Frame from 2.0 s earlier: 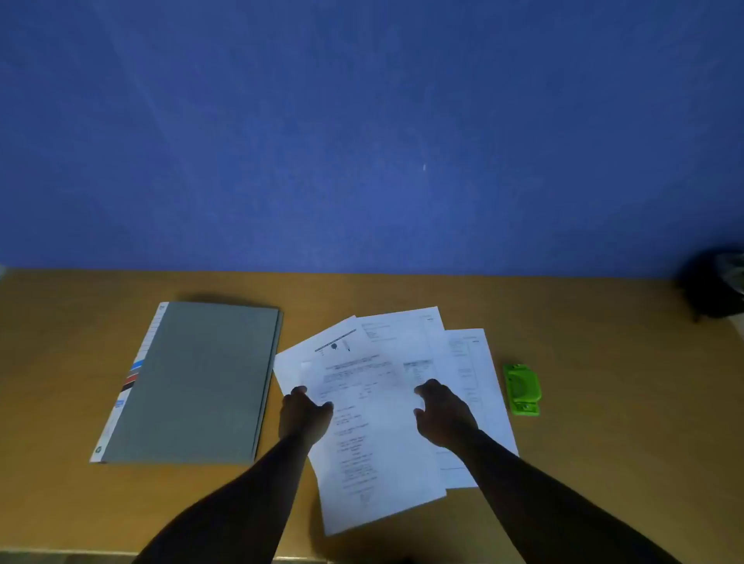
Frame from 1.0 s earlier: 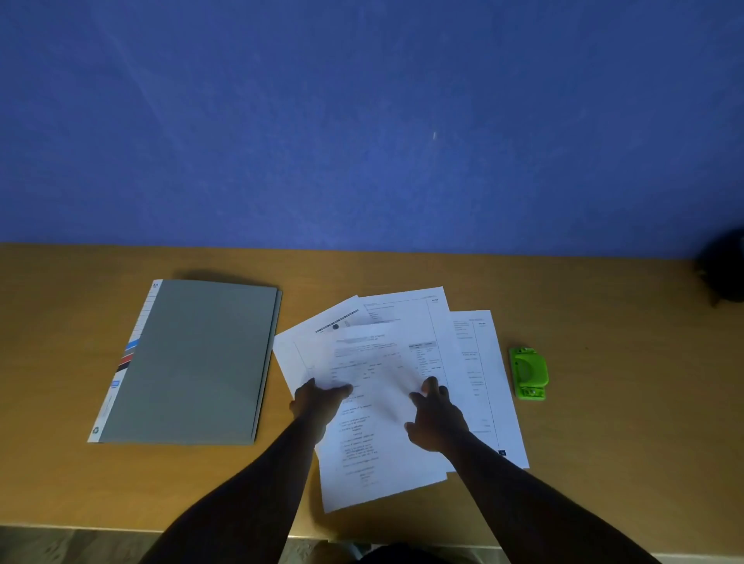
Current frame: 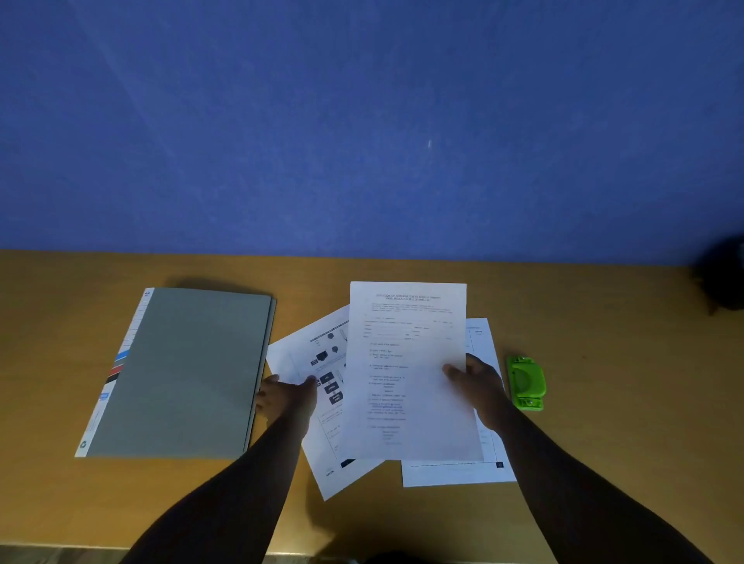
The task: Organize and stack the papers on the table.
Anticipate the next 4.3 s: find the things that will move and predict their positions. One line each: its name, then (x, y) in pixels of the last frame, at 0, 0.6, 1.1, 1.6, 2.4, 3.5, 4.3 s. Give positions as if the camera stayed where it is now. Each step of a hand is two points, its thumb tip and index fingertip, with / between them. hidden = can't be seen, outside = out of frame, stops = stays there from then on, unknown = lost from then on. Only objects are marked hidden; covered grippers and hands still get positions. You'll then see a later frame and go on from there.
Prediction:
stack of white printed papers with a form on top: (409, 370) (421, 365) (417, 363) (400, 363) (406, 363) (469, 367) (470, 369)
white sheet with dark pictures: (334, 395) (343, 369) (350, 365) (338, 351) hidden hidden hidden
left hand: (316, 380)/(279, 383) (343, 394)/(282, 402) (332, 380)/(312, 371) (342, 342)/(337, 330) (368, 334)/(372, 333) (405, 381)/(338, 372) (394, 369)/(385, 366)
right hand: (447, 367)/(444, 362) (457, 368)/(456, 366) (454, 365)/(452, 364) (438, 359)/(438, 352) (446, 360)/(446, 354) (515, 381)/(511, 366) (514, 380)/(511, 367)

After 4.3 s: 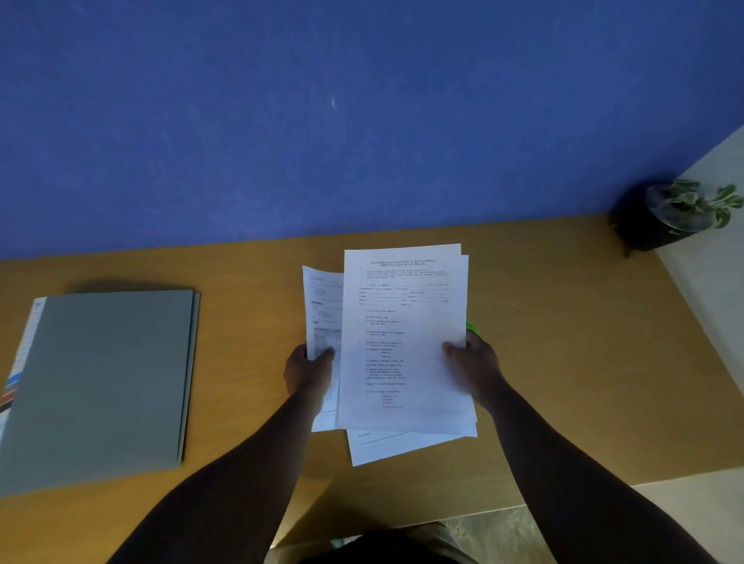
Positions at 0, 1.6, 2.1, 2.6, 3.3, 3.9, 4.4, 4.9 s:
stack of white printed papers with a form on top: (406, 340) (438, 320) (447, 318) (437, 310) (383, 316) (367, 326) (366, 288) (355, 293)
white printed sheet with a black square mark: (393, 442) (393, 442) (413, 386) (405, 354) (311, 356) hidden hidden hidden
left hand: (332, 350)/(324, 348) (366, 366)/(314, 360) (383, 376)/(329, 365) (358, 339)/(353, 333) (330, 316)/(335, 304) (332, 318)/(334, 309) (317, 309)/(318, 293) (325, 302)/(318, 284)
right hand: (449, 345)/(446, 332) (480, 335)/(481, 323) (484, 332)/(484, 322) (468, 326)/(468, 313) (423, 318)/(424, 305) (406, 323)/(408, 310) (395, 312)/(401, 295) (396, 312)/(401, 291)

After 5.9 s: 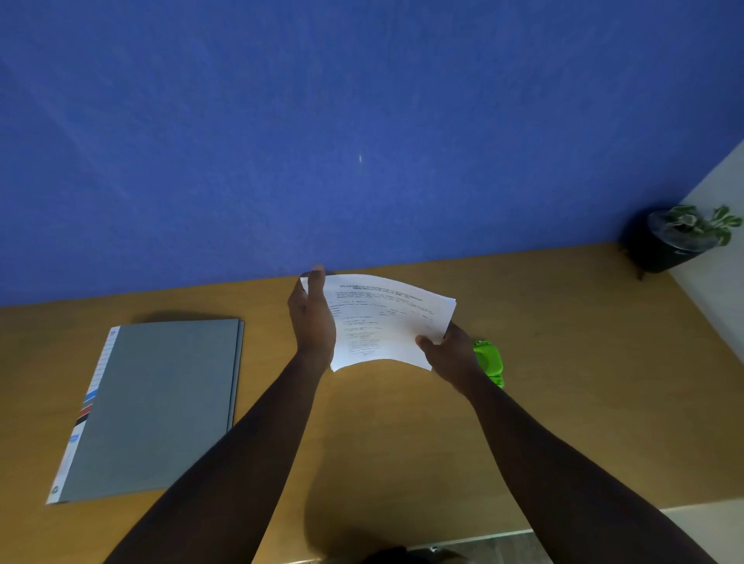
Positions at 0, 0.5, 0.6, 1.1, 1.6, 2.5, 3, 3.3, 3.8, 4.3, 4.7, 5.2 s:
stack of white printed papers with a form on top: (379, 320) (383, 323) (383, 323) (385, 328) (387, 337) (418, 323) (403, 314) (386, 335) (382, 363) (404, 322) (386, 328) (381, 334)
left hand: (318, 266)/(332, 277) (356, 297)/(345, 292) (357, 318)/(346, 304) (353, 336)/(350, 326) (345, 333)/(347, 329) (340, 338)/(337, 329) (351, 334)/(348, 323) (331, 338)/(330, 331) (323, 346)/(326, 339) (320, 332)/(329, 325) (358, 327)/(355, 322) (353, 325)/(352, 319)
right hand: (424, 339)/(424, 320) (422, 337)/(423, 330) (423, 338)/(424, 331) (424, 342)/(426, 335) (431, 341)/(428, 331) (451, 345)/(451, 337) (436, 343)/(440, 326) (461, 343)/(467, 330) (459, 358)/(453, 348) (458, 362)/(454, 346) (422, 386)/(425, 361) (457, 356)/(470, 339)

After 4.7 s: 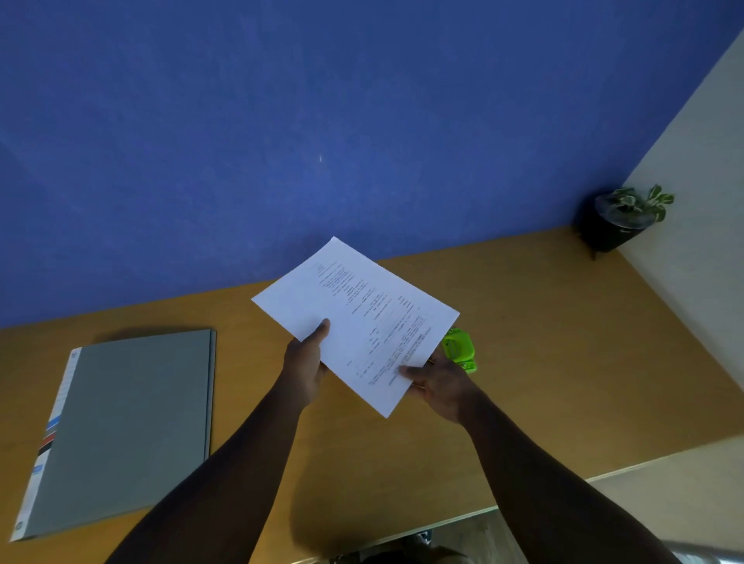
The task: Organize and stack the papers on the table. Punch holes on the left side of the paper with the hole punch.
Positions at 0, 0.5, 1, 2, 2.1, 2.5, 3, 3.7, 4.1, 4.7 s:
stack of white printed papers with a form on top: (358, 322) (354, 329) (368, 352) (381, 367) (384, 366) (392, 360) (405, 360) (413, 365) stops
left hand: (331, 323)/(328, 319) (326, 323)/(325, 317) (354, 339)/(348, 333) (359, 357)/(355, 350) (362, 356)/(358, 348) (374, 354)/(370, 347) (389, 353)/(385, 348) (396, 360)/(392, 354) stops
right hand: (397, 375)/(399, 351) (430, 344)/(440, 326) (429, 355)/(423, 338) (451, 351)/(447, 350) (454, 343)/(453, 342) (464, 338)/(470, 336) (461, 335)/(469, 334) (468, 325)/(471, 335) (477, 321)/(478, 334) (482, 315)/(478, 332)

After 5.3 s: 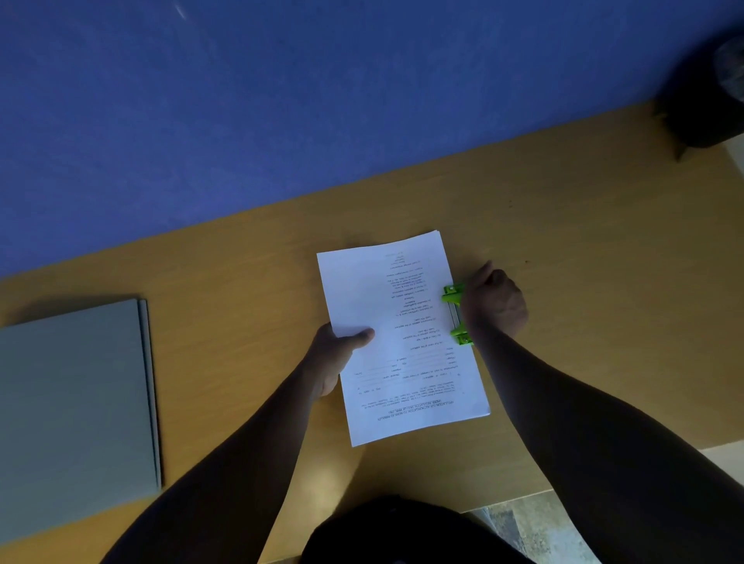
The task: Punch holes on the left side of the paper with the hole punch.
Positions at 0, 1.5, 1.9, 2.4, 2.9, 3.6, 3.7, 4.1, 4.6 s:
stack of white printed papers with a form on top: (401, 336) (400, 336) (399, 337) (379, 343) (332, 344) (265, 350) (252, 359) (249, 361) (285, 329)
left hand: (379, 335)/(372, 323) (376, 335)/(370, 324) (374, 335)/(371, 323) (357, 341)/(352, 327) (307, 341)/(307, 324) (250, 323)/(240, 295) (245, 328)/(238, 292) (234, 333)/(233, 306) (177, 321)/(152, 296)
right hand: (494, 263)/(485, 285) (496, 262)/(490, 284) (485, 255)/(492, 280) (489, 254)/(497, 281) (415, 261)/(428, 264) (188, 311)/(165, 294) (199, 323)/(177, 303) (237, 297)/(225, 297) (310, 269)/(304, 262)

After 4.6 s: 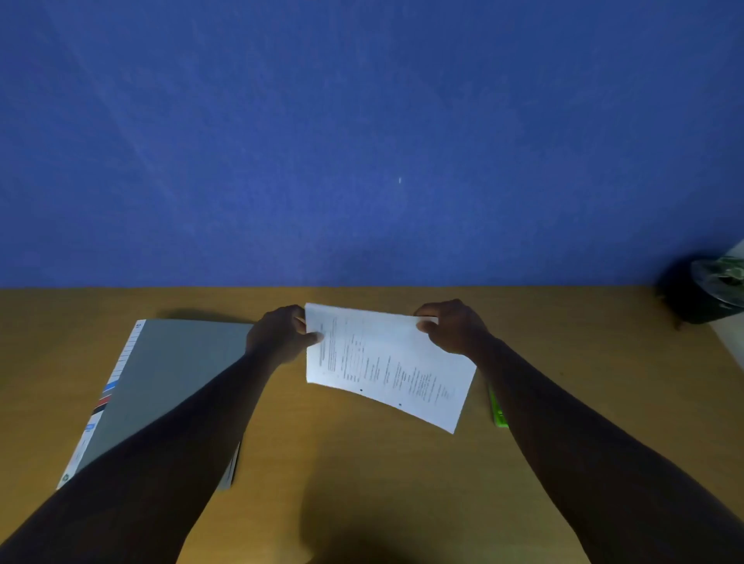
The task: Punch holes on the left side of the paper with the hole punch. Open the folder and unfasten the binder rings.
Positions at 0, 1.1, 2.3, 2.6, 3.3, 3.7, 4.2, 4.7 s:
stack of white printed papers with a form on top: (389, 362) (383, 374) (380, 399) stops
left hand: (322, 335)/(307, 317) (329, 377)/(327, 368) (327, 397)/(327, 389) (326, 402)/(332, 403) (319, 411)/(315, 401) (288, 405)/(288, 398) (215, 383)/(218, 376) (166, 381)/(141, 357)
right hand: (422, 323)/(415, 319) (428, 390)/(425, 388) (436, 417)/(437, 423) (440, 418)/(441, 425) (386, 399)/(388, 389) (346, 396)/(349, 387) (291, 394)/(295, 390) (247, 402)/(246, 396)

